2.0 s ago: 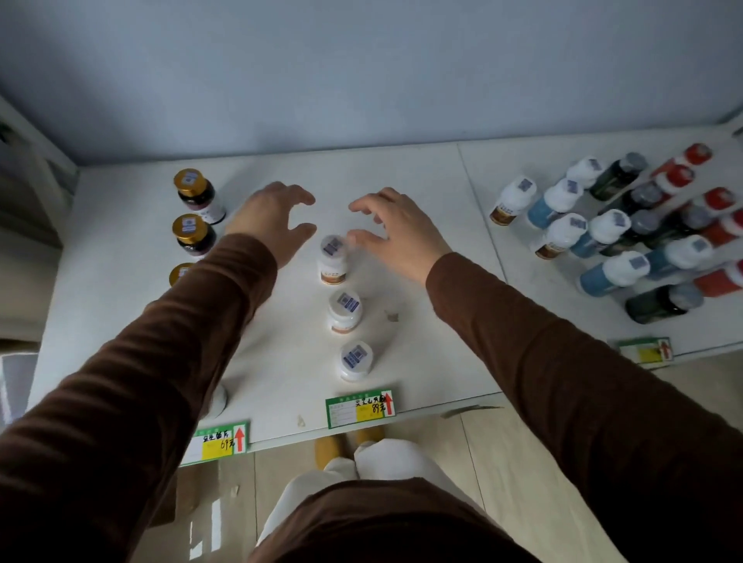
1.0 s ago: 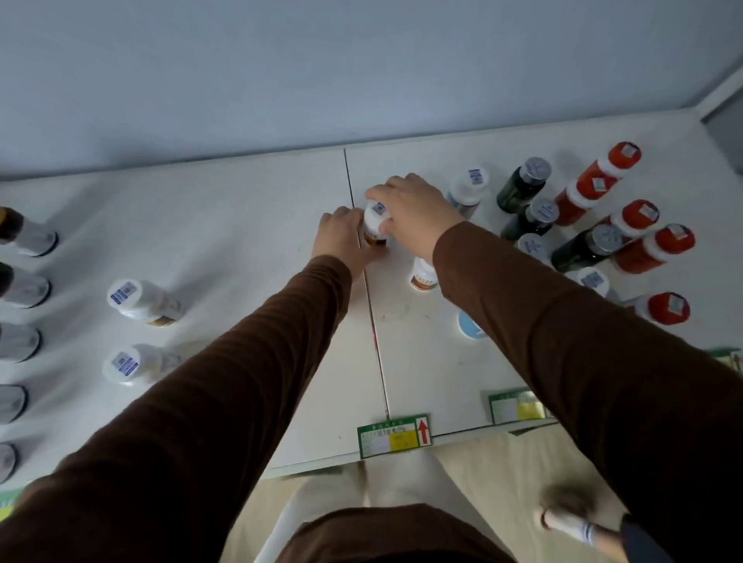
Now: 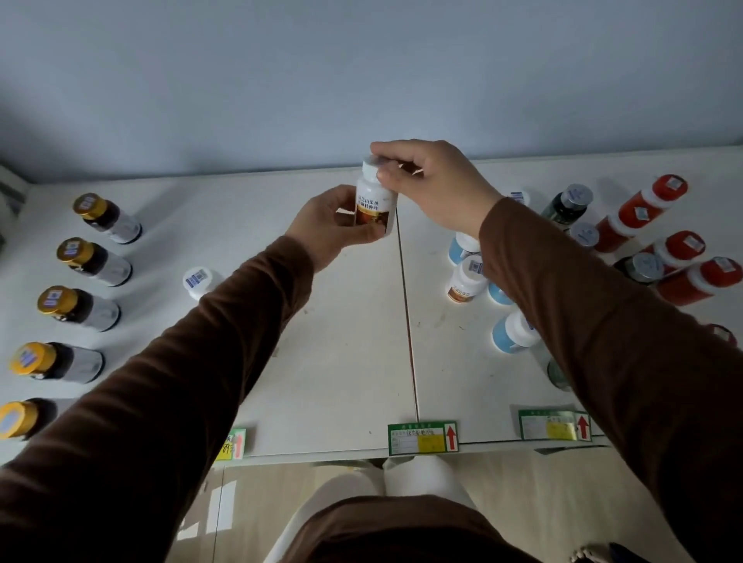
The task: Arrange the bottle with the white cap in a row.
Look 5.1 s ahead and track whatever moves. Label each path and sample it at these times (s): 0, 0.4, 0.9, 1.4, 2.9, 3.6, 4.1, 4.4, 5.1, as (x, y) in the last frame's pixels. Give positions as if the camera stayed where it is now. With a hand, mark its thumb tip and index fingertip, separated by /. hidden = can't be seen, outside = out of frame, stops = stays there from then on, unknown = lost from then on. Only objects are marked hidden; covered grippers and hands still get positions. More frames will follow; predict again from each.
white bottle with brown label: (374, 195) (265, 204) (214, 239) stops
white bottle with brown label: (467, 279) (467, 279) (467, 279) (467, 279) (464, 280) (449, 244) (297, 198) (231, 190) (223, 204)
left hand: (383, 232)/(376, 208) (244, 226)/(244, 193) (183, 253)/(186, 227) (187, 254)/(190, 229) (473, 301)/(454, 281) (432, 254)/(451, 251) (293, 233)/(289, 195) (187, 203)/(190, 182) (186, 224)/(189, 203)
right hand: (380, 173)/(375, 149) (264, 195)/(263, 168) (210, 242)/(210, 214) (209, 246)/(205, 216) (484, 275)/(468, 255) (462, 203)/(462, 212) (287, 181)/(294, 170) (214, 180)/(222, 156) (208, 203)/(210, 179)

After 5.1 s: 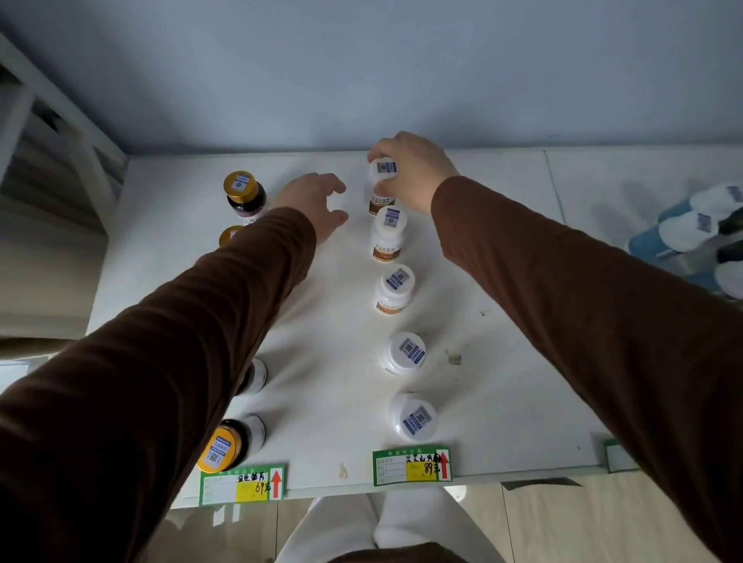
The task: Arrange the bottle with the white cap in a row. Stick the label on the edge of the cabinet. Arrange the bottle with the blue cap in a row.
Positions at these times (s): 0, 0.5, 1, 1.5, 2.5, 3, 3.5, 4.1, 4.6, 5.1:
white bottle with blue label: (720, 280) (720, 280) (720, 280) (720, 280) (720, 280) (720, 280) (724, 330) outside outside (655, 375)
left hand: (345, 210)/(341, 185) (380, 209)/(380, 175) (606, 385)/(598, 343) (627, 472)/(606, 438) (620, 463)/(598, 436) (650, 451)/(640, 418) outside/(711, 339) outside outside (611, 389)/(618, 353)
right hand: (377, 187)/(373, 158) (461, 224)/(458, 207) (666, 396)/(647, 382) (689, 484)/(666, 510) (659, 459)/(622, 489) outside outside outside outside (696, 400)/(676, 354)

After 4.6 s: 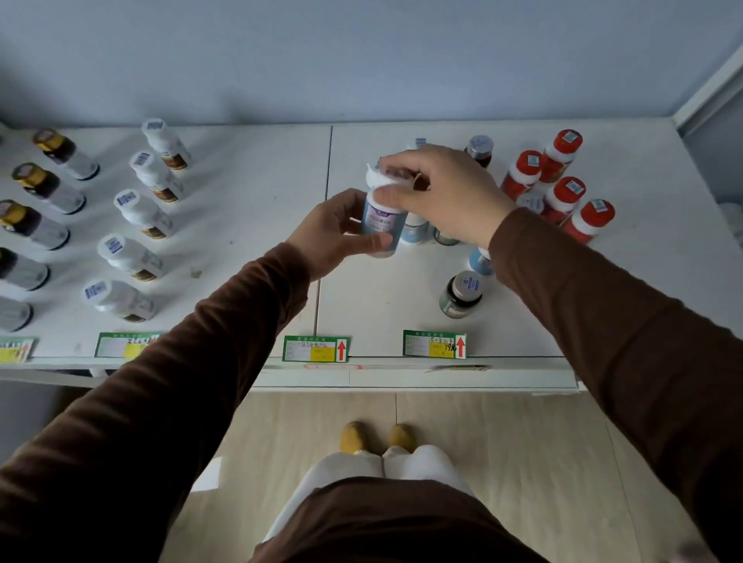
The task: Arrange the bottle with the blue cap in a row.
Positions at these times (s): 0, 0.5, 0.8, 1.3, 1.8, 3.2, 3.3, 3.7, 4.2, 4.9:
white bottle with blue label: (384, 211) (313, 277) (308, 296) stops
white bottle with blue label: (414, 229) (414, 229) (414, 229) (414, 229) (412, 216) (302, 248) stops
white bottle with blue label: (381, 182) (381, 182) (381, 182) (381, 182) (381, 182) (381, 182) (381, 182) (381, 182) (378, 181) (345, 147)
left hand: (390, 243)/(381, 219) (280, 288)/(292, 261) (278, 283)/(290, 262) (317, 239)/(324, 220) (414, 244)/(411, 214) (281, 237)/(289, 221) (280, 233)/(288, 217) (330, 198)/(332, 178) (385, 207)/(384, 187) (332, 150)/(347, 154)
right hand: (376, 186)/(380, 166) (300, 281)/(299, 250) (294, 306)/(294, 275) (351, 232)/(362, 215) (415, 212)/(405, 183) (296, 249)/(290, 223) (296, 253)/(289, 226) (344, 193)/(345, 176) (386, 175)/(368, 156) (346, 107)/(350, 117)

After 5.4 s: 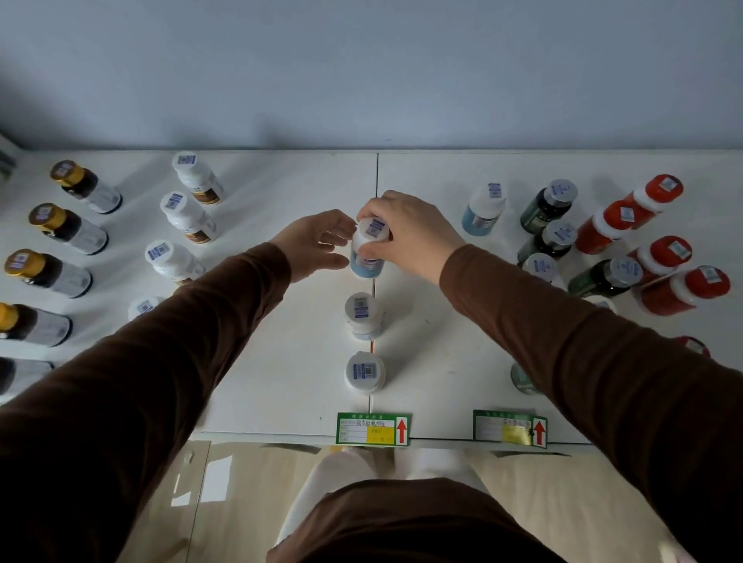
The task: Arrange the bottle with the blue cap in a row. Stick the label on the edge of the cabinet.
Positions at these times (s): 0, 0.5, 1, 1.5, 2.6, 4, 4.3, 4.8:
white bottle with blue label: (369, 246) (360, 264) stops
white bottle with blue label: (484, 208) (484, 208) (484, 208) (462, 176) (363, 216) stops
left hand: (345, 265)/(355, 237) (320, 242)/(327, 221) (433, 218)/(437, 187) (450, 190)/(456, 189) (325, 223)/(341, 197) (496, 434)/(481, 405) stops
right hand: (359, 249)/(363, 221) (337, 272)/(348, 236) (478, 199)/(480, 164) (472, 151)/(481, 152) (359, 217)/(349, 189) (548, 443)/(525, 479) (537, 436)/(508, 467) (533, 435)/(501, 465)

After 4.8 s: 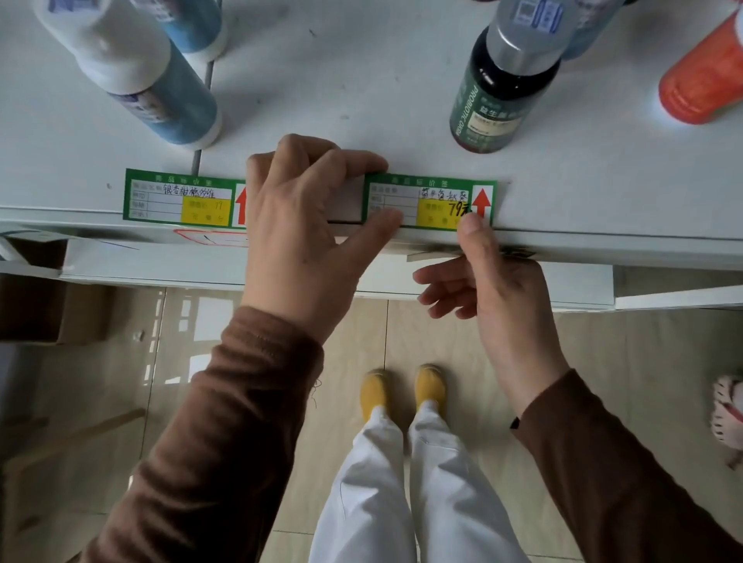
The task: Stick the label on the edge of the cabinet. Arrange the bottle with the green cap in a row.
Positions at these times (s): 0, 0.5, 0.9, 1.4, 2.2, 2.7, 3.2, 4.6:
dark green bottle with silver cap: (506, 79) (506, 79) (506, 79) (507, 68) outside (462, 13) (450, 84) (450, 84)
left hand: (396, 204)/(381, 162) (395, 205)/(379, 166) (391, 193)/(388, 119) (525, 139)/(496, 63) outside (372, 78)/outside outside outside
right hand: (475, 215)/(421, 277) (477, 214)/(420, 283) (501, 237)/(510, 327) (538, 74)/outside unknown

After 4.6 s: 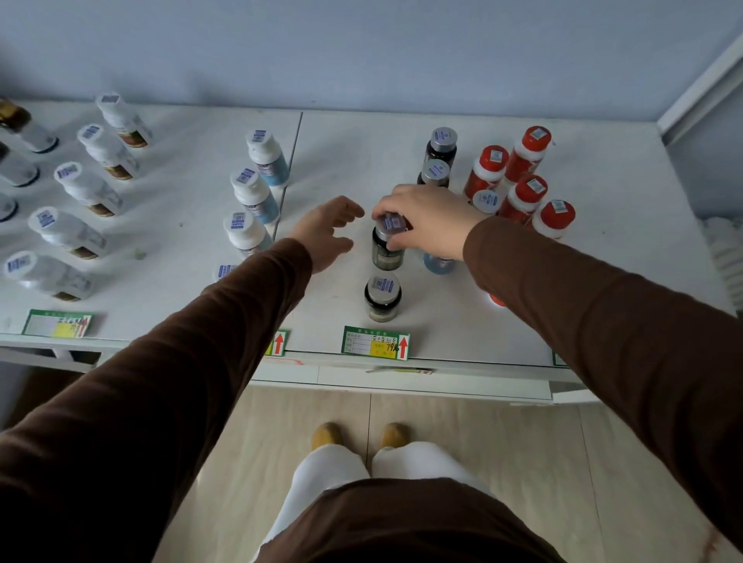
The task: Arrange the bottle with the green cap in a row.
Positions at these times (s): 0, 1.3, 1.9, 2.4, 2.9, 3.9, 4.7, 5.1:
dark green bottle with silver cap: (434, 176) (411, 124) (390, 170) (385, 195) (385, 197) (385, 197) (385, 197) hidden
dark green bottle with silver cap: (440, 149) (440, 149) (440, 149) (440, 149) (440, 147) (407, 106) (392, 147) (392, 147)
left hand: (346, 245)/(359, 217) (389, 124)/(411, 142) (377, 196)/(384, 174) (355, 174)/(369, 158) (431, 176)/(431, 155) (396, 126)/(407, 113) (376, 130)/(382, 111) (461, 188)/(468, 166)
right hand: (388, 242)/(376, 218) (408, 81)/(423, 102) (394, 158)/(388, 144) (387, 196)/(370, 161) (447, 150)/(435, 125) (411, 90)/(406, 77) (428, 128)/(417, 105) (487, 191)/(475, 176)

